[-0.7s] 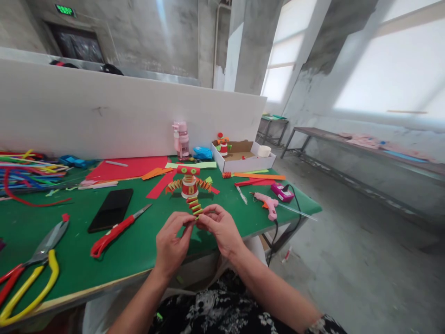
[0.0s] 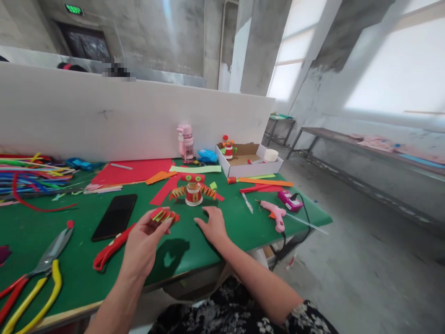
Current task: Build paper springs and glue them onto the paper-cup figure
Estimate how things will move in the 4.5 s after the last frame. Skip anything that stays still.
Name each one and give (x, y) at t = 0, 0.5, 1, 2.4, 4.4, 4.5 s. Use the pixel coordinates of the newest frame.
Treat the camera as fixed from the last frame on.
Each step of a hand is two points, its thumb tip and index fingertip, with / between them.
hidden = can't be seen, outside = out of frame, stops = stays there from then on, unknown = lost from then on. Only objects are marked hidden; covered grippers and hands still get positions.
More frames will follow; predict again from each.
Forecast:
red and green paper spring: (165, 216) (157, 209) (149, 205) (194, 178) hidden (173, 186)
paper-cup figure with spring arms: (194, 191) (194, 189) (195, 196) (204, 212) stops
left hand: (173, 217)/(167, 209) (164, 209)/(160, 204) (159, 206)/(154, 201) (199, 176)/(193, 175) unknown
right hand: (195, 218)/(199, 209) (185, 199)/(201, 197) (188, 206)/(202, 202) (239, 201)/(236, 204) (282, 214)/(286, 226) (275, 219)/(281, 228)

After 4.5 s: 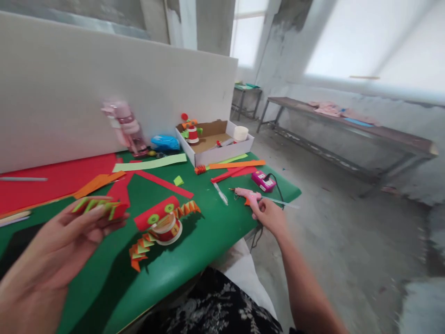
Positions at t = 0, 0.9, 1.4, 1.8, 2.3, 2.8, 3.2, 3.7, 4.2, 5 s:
red and green paper spring: (99, 208) (109, 190) (110, 190) (111, 190) (110, 191) (111, 192) (113, 192) (115, 193) (118, 195) (99, 196)
pink hot glue gun: (250, 198) (172, 193) (158, 203) (156, 203) (155, 204) (152, 206) (153, 207) (151, 207) (157, 201) (249, 194)
left hand: (109, 209)/(107, 204) (112, 189)/(111, 186) (112, 191)/(113, 185) (114, 191)/(116, 185) (114, 192)/(116, 186) (116, 194)/(118, 188) (116, 193)/(119, 188) (118, 194)/(121, 189) (118, 195)/(121, 191) (102, 194)/(106, 191)
right hand: (252, 205)/(258, 213) (178, 207)/(182, 224) (169, 216)/(161, 208) (170, 216)/(163, 206) (169, 217)/(163, 208) (169, 216)/(163, 209) (168, 218)/(162, 210) (171, 217)/(165, 209) (180, 204)/(177, 210) (250, 196)/(255, 211)

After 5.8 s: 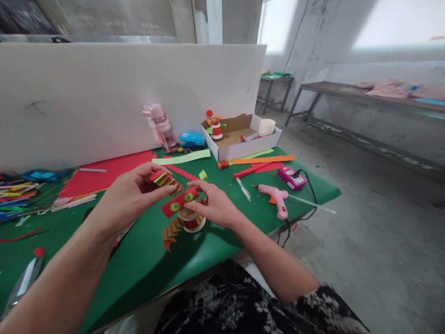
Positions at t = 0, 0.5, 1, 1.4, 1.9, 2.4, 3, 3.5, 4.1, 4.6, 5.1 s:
red and green paper spring: (164, 180) (170, 184) (174, 189) (175, 190) (178, 195) (180, 199) (182, 199) stops
left hand: (179, 189)/(174, 178) (184, 190)/(176, 181) (184, 193)/(178, 185) (185, 197)/(180, 187) (186, 200)/(182, 192) (186, 203)/(180, 195) (187, 201)/(190, 189) (182, 201)/(187, 197) (179, 214)/(187, 191) (179, 213)/(188, 192) (179, 213)/(190, 193)
right hand: (183, 205)/(185, 187) (180, 208)/(183, 193) (182, 208)/(184, 196) (182, 208)/(184, 195) (184, 209)/(185, 195) (185, 211)/(186, 196) (187, 210)/(186, 189) (185, 214)/(182, 190) (184, 209)/(186, 195) stops

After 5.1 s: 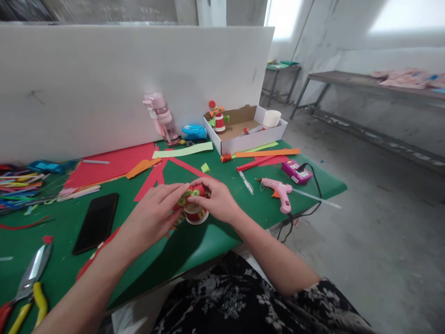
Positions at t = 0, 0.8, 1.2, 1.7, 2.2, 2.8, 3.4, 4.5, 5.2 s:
red and green paper spring: (187, 193) (181, 179) (178, 180) (188, 190) (186, 188) (189, 188) (188, 198) (193, 182) (189, 183)
left hand: (181, 205)/(193, 185) (171, 207)/(160, 164) (164, 172)/(176, 169) (179, 194)/(182, 180) (182, 199)/(181, 179) (182, 198)/(179, 172) (182, 206)/(184, 197) (186, 203)/(184, 183) (181, 204)/(179, 189)
right hand: (187, 198)/(188, 187) (191, 202)/(193, 178) (192, 185)/(191, 179) (192, 200)/(187, 187) (189, 202)/(187, 185) (193, 190)/(190, 183) (194, 203)/(190, 195) (190, 199)/(190, 182) (181, 196)/(177, 184)

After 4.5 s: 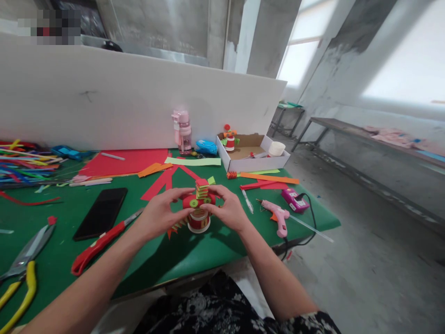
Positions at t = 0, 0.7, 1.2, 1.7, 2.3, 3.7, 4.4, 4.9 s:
red and green paper spring: (202, 190) (199, 191) (196, 191) (200, 193) (193, 190) (197, 191) (208, 184) (208, 184)
left hand: (196, 208)/(195, 190) (192, 208)/(190, 194) (192, 208)/(190, 194) (191, 211)/(189, 192) (192, 206)/(189, 196) (160, 244)/(154, 223) (160, 242)/(157, 225) (160, 244)/(157, 227)
right hand: (200, 205)/(202, 189) (192, 201)/(191, 190) (198, 198)/(196, 189) (202, 196)/(199, 188) (193, 194)/(193, 190) (194, 182)/(190, 185) (234, 233)/(233, 242) (234, 234)/(233, 243)

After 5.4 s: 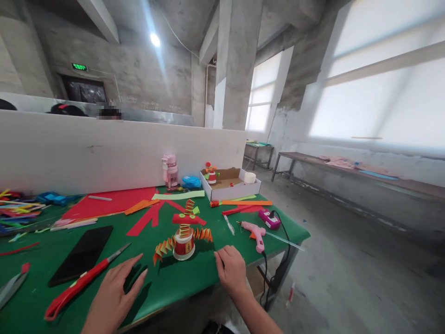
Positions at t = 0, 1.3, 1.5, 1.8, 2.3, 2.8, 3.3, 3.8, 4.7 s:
red and green paper spring: (189, 207) (189, 207) (189, 207) (188, 207) (183, 208) (181, 212) (177, 208) (178, 212) (178, 212)
left hand: (143, 271)/(142, 257) (142, 271)/(141, 256) (142, 271)/(141, 256) (141, 270)/(141, 255) (142, 270)/(142, 255) (141, 253)/(141, 243) (187, 215)/(181, 200) (185, 215)/(179, 208) (183, 215)/(179, 208)
right hand: (217, 251)/(216, 262) (192, 197)/(189, 206) (190, 196)/(185, 207) (193, 192)/(185, 201) (184, 207)/(181, 201) (182, 210)/(181, 207) (180, 206)/(182, 209) (178, 229)/(181, 213) (177, 226)/(179, 217)

